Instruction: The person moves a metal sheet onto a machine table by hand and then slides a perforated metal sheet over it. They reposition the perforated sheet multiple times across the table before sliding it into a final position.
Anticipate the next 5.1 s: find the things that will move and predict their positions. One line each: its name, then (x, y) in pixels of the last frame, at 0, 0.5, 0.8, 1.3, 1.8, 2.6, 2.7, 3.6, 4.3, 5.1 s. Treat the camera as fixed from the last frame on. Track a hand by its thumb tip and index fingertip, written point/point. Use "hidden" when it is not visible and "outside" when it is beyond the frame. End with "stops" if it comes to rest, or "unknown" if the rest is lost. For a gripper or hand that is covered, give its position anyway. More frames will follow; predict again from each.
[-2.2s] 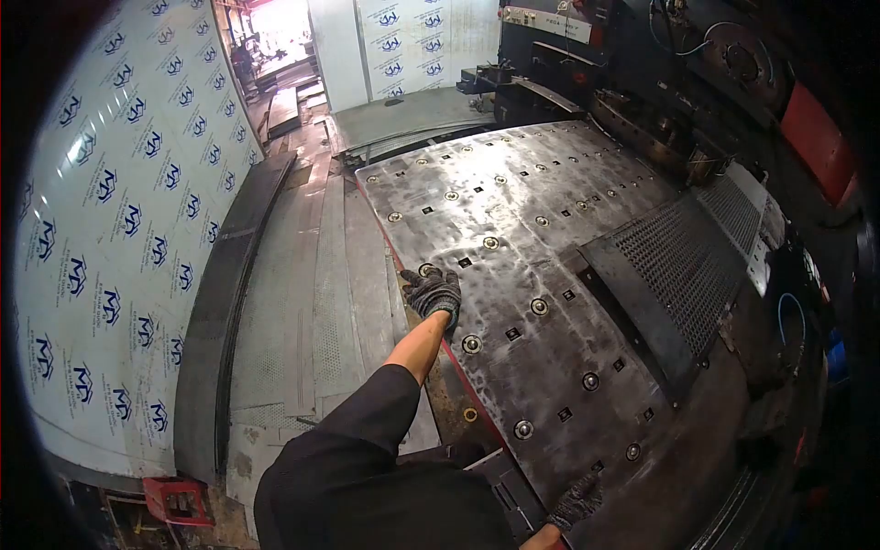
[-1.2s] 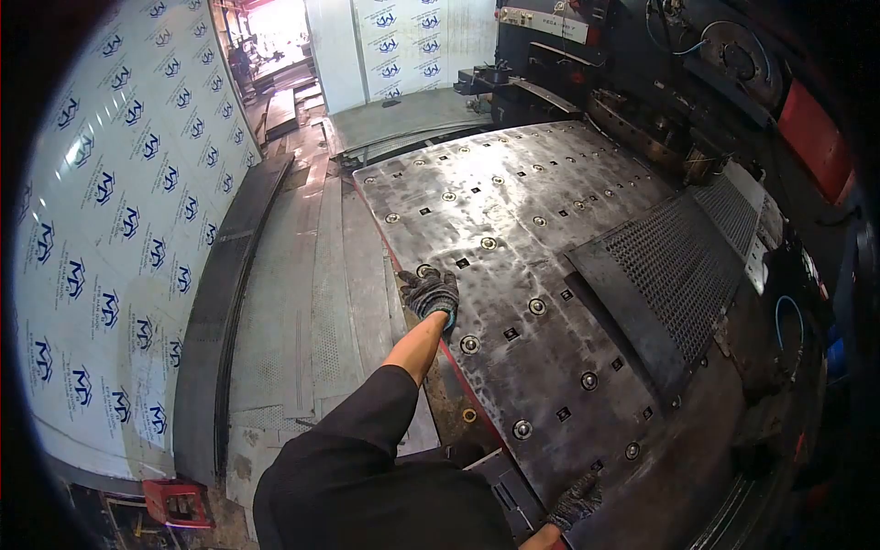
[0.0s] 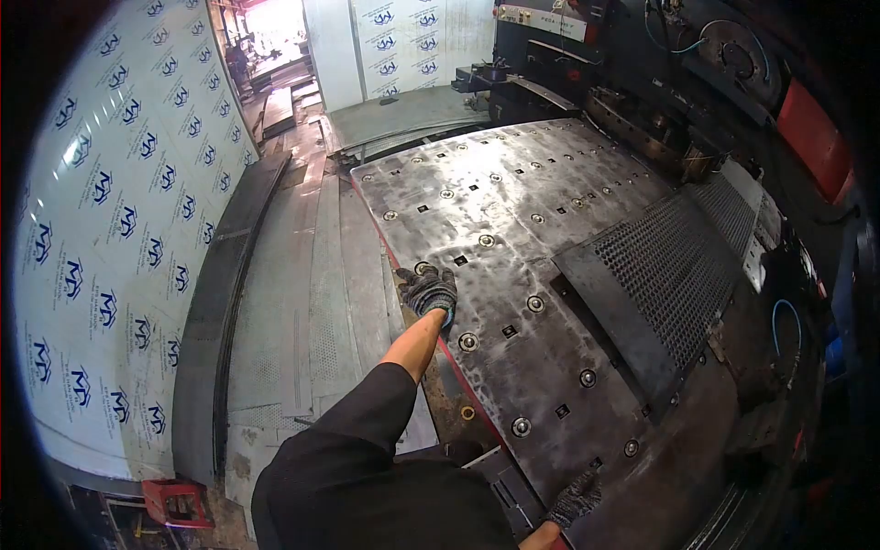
perforated metal sheet: (665, 269) (665, 269) (665, 269) (665, 269) (665, 269) (665, 269) (678, 313) (710, 287) (700, 288) (684, 303)
left hand: (446, 270)/(422, 265) (447, 271)/(423, 266) (447, 271)/(423, 267) (448, 270)/(423, 268) (460, 281)/(433, 263) (541, 298)/(519, 266) (559, 305)/(540, 274) (579, 311)/(571, 279) (568, 305)/(558, 275) (557, 309)/(549, 281)
right hand: (585, 472)/(588, 473) (585, 474)/(589, 475) (585, 473)/(589, 472) (584, 473)/(583, 477) (583, 473)/(584, 473) (622, 452)/(641, 443) (635, 440)/(653, 434) (619, 394)/(645, 384) (606, 394)/(630, 382) (597, 401)/(623, 390)

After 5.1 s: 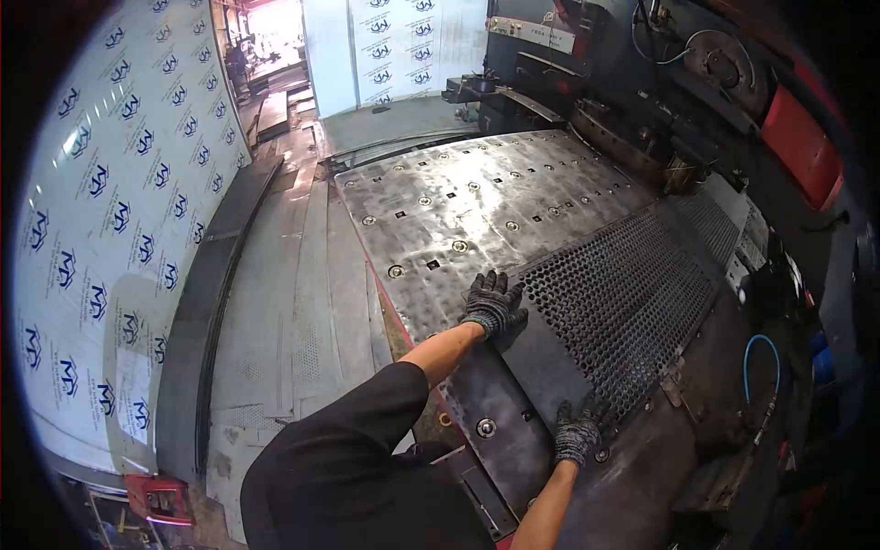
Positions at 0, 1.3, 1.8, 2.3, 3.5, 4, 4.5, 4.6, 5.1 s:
perforated metal sheet: (624, 293) (616, 304) (610, 302) (604, 304) (598, 309) (594, 312) (590, 314) (588, 314) (583, 317)
left hand: (524, 313)/(517, 285) (507, 320)/(502, 292) (499, 322)/(494, 296) (491, 324)/(485, 300) (472, 332)/(467, 309) (464, 335)/(460, 313) (458, 338)/(453, 316) (456, 338)/(451, 316) (448, 341)/(444, 320)
right hand: (564, 405)/(593, 394) (549, 417)/(575, 408) (541, 422)/(568, 413) (520, 433)/(557, 415) (484, 452)/(523, 425) (474, 454)/(517, 427) (467, 461)/(509, 430) (465, 462)/(506, 430) (459, 462)/(498, 435)

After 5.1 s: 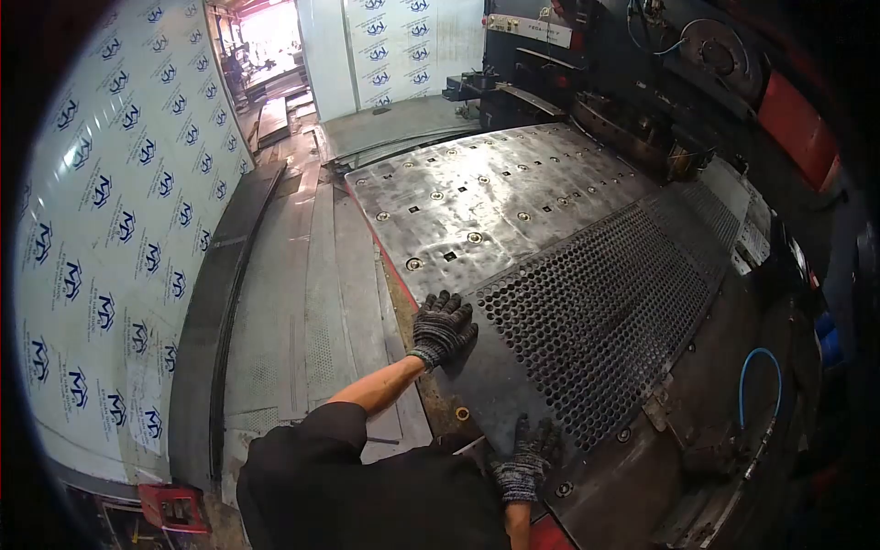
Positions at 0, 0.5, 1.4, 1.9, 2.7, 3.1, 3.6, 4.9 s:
left hand: (471, 328)/(466, 307) (463, 332)/(458, 310) (450, 337)/(444, 316) (444, 340)/(437, 320) (440, 344)/(437, 323) (438, 343)/(434, 323) (434, 343)/(430, 323) (398, 355)/(431, 347)
right hand: (487, 448)/(524, 418) (478, 456)/(515, 420) (468, 471)/(500, 425) (459, 469)/(489, 428) (455, 470)/(479, 429) (459, 466)/(476, 429) (477, 456)/(474, 430) (415, 432)/(475, 409)

